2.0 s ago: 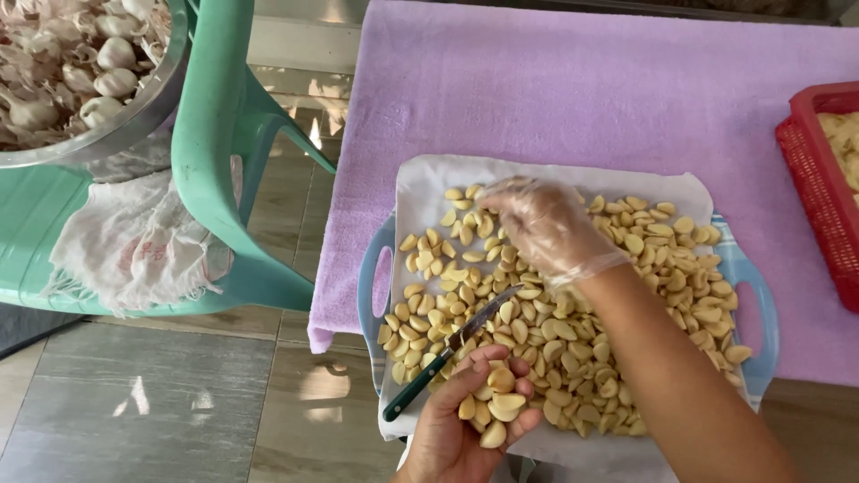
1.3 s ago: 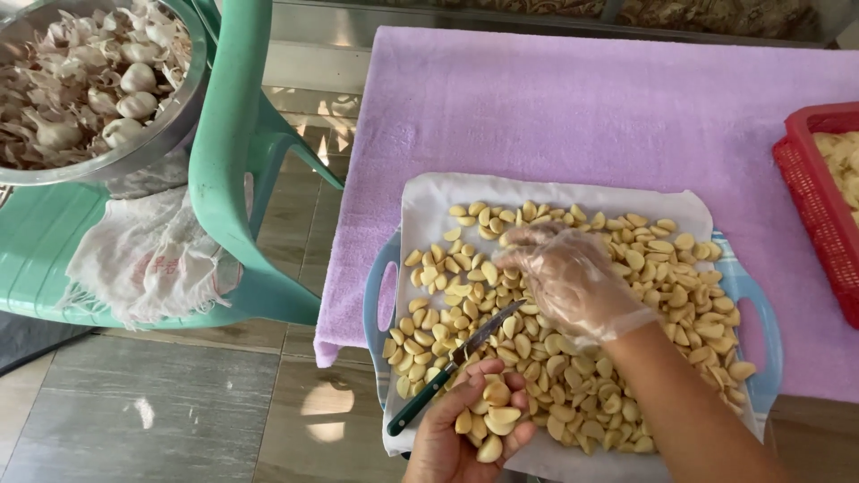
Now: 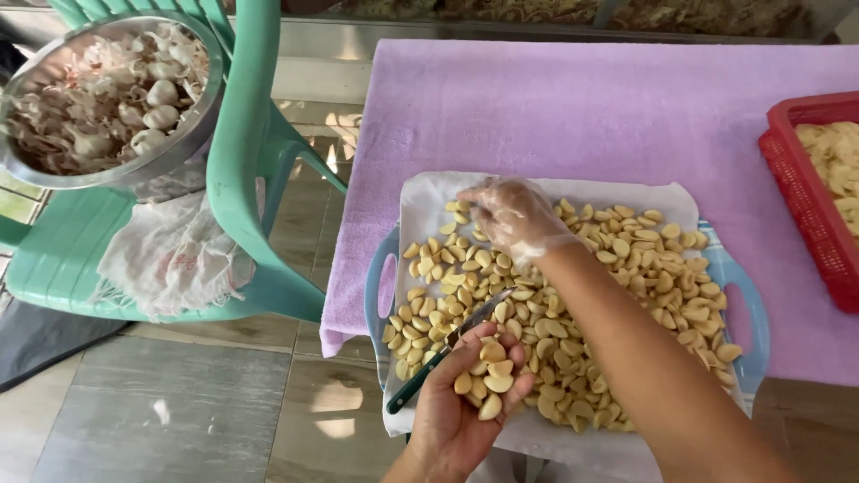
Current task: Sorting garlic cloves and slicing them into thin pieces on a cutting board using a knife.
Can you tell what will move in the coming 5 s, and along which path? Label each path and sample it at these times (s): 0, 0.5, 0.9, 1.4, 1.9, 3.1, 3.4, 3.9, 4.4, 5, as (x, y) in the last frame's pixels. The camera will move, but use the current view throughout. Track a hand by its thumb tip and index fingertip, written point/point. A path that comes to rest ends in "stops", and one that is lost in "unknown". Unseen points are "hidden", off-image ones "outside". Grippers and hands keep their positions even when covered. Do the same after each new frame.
blue cloth-lined tray of peeled garlic: (560, 315) (560, 315) (560, 315) (560, 315) (560, 315) (540, 313) (541, 330) (528, 343) (543, 346) (543, 346)
green-handled knife: (446, 349) (446, 349) (446, 349) (446, 349) (446, 349) (441, 341) (443, 349) (429, 362) (465, 383) (465, 383)
handful of peeled garlic cloves: (486, 376) (462, 353) (469, 352) (375, 335) (329, 323) (303, 316) (311, 310) (315, 336) (351, 374) outside
left hand: (477, 343)/(489, 329) (454, 323)/(464, 309) (462, 305)/(473, 291) (365, 309)/(371, 294) (328, 305)/(332, 291) (312, 286)/(316, 283) (324, 289)/(332, 281) (331, 317)/(330, 316) (362, 368)/(362, 353) outside
right hand: (472, 201)/(459, 203) (471, 247)/(476, 253) (498, 327)/(471, 327) (716, 353)/(714, 323) (758, 359)/(751, 336) (764, 331)/(749, 323) (761, 345)/(738, 350) (725, 331)/(711, 341) outside outside

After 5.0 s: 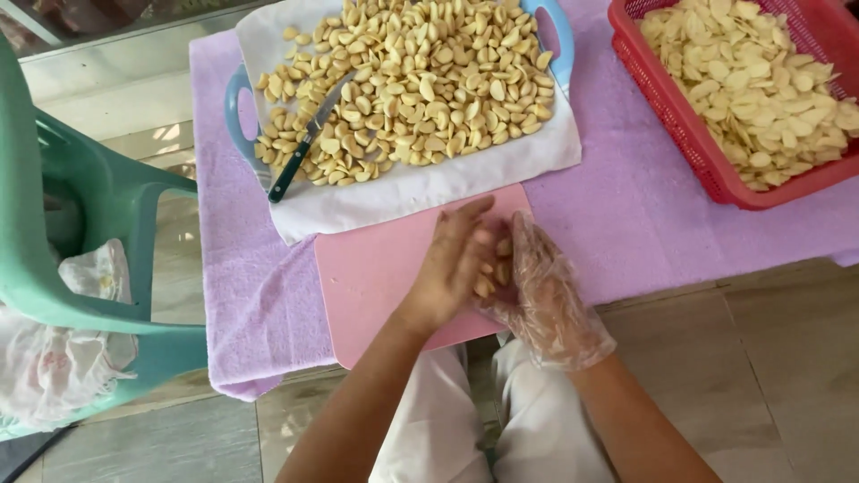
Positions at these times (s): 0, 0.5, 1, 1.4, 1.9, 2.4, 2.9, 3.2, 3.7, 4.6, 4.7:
green-handled knife: (310, 134) (310, 134) (352, 218) (390, 295) (506, 380) (507, 356) (429, 261) (422, 281) (420, 347) (386, 346) (392, 339)
handful of peeled garlic cloves: (494, 266) (467, 248) stops
single peeled garlic clove: hidden hidden hidden hidden hidden hidden hidden hidden (451, 291) (430, 273) (437, 280)
left hand: (485, 237)/(492, 204) (343, 169)/(338, 139) (275, 183)/(283, 146) (392, 328)/(389, 310) (489, 397)/(479, 343) (488, 383)/(487, 341) (424, 286)/(425, 277) (424, 313)/(413, 285) (372, 397)/(402, 354) (376, 388)/(378, 357) (381, 386)/(382, 353)
right hand: (480, 293)/(510, 209) (484, 311)/(507, 222) (517, 297)/(517, 276) (493, 367)/(478, 349) (577, 342)/(569, 338) (600, 347)/(584, 338) (532, 309)/(521, 292) (487, 305)/(491, 250) (475, 256)/(458, 227) (434, 282)/(436, 266) (439, 288)/(440, 275)

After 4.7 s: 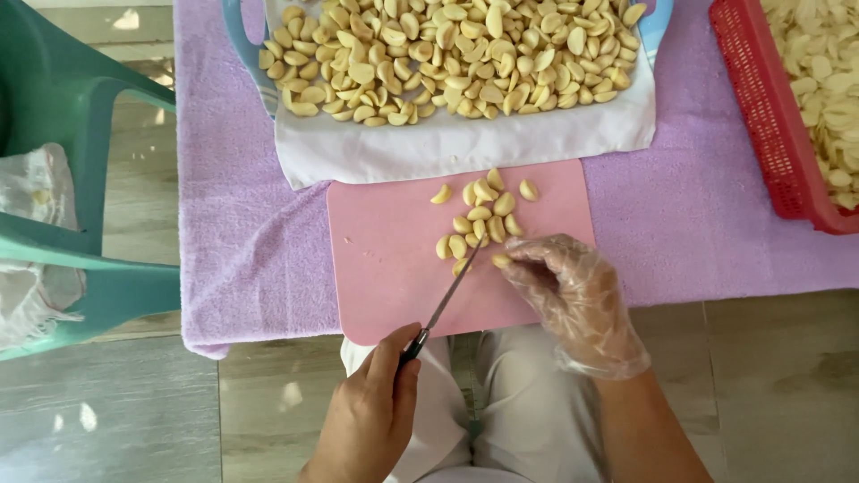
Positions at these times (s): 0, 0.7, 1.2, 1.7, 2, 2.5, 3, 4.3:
green-handled knife: (432, 319) (489, 315) (498, 313) stops
single peeled garlic clove: (502, 260) (527, 277) (526, 274) (523, 272) (516, 269) stops
left hand: (410, 369)/(414, 332) (463, 378)/(468, 331) (472, 382)/(480, 335) (466, 371)/(473, 326) (471, 375)/(477, 328) (468, 377)/(474, 333) stops
right hand: (505, 271)/(505, 255) (535, 284)/(538, 263) (535, 282)/(543, 268) (521, 285)/(529, 272) (522, 284)/(527, 267) (525, 287)/(533, 272) (526, 284)/(531, 273) (518, 279)/(522, 264)

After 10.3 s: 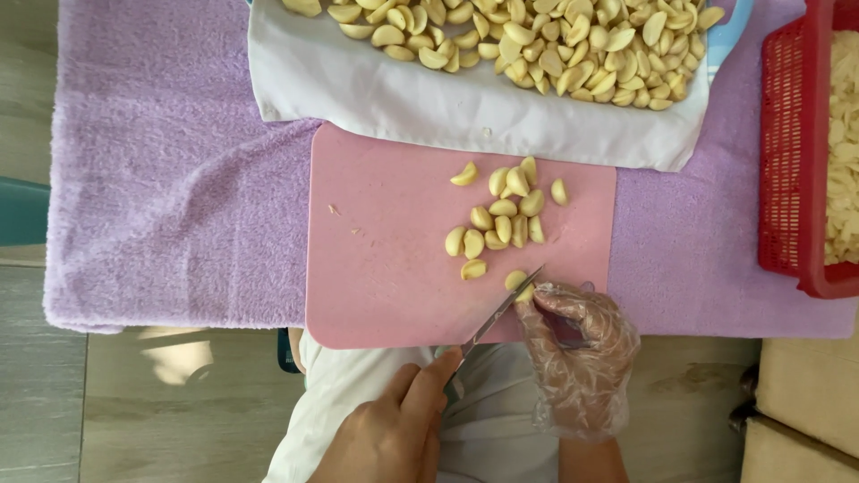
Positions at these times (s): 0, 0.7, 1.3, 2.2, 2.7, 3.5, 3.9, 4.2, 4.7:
left hand: (430, 407)/(451, 354) (408, 409)/(455, 358) (423, 415)/(463, 351) (414, 423)/(449, 355) (438, 402)/(455, 352) (423, 415)/(457, 359) (410, 413)/(455, 356) (409, 415)/(457, 355) (423, 419)/(459, 352)

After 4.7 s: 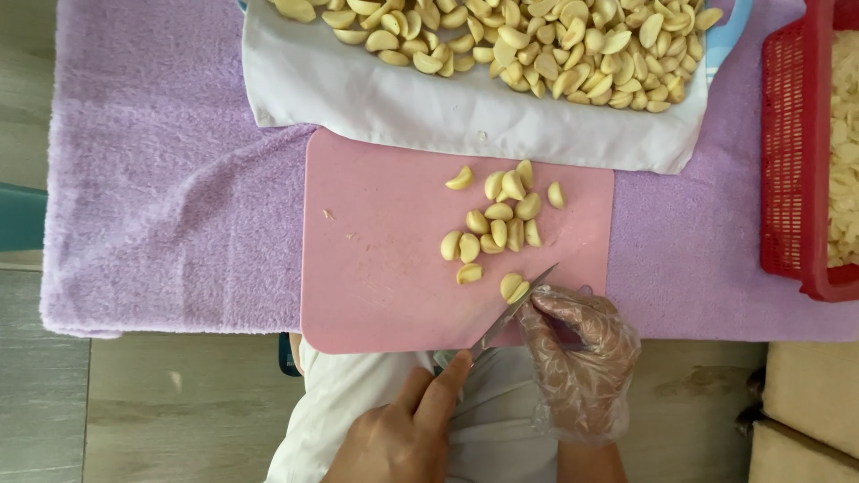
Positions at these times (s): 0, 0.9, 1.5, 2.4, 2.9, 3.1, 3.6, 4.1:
left hand: (424, 421)/(460, 353) (442, 409)/(463, 346) (437, 406)/(456, 351) (409, 417)/(456, 361) (437, 410)/(464, 350) (435, 415)/(458, 356) stops

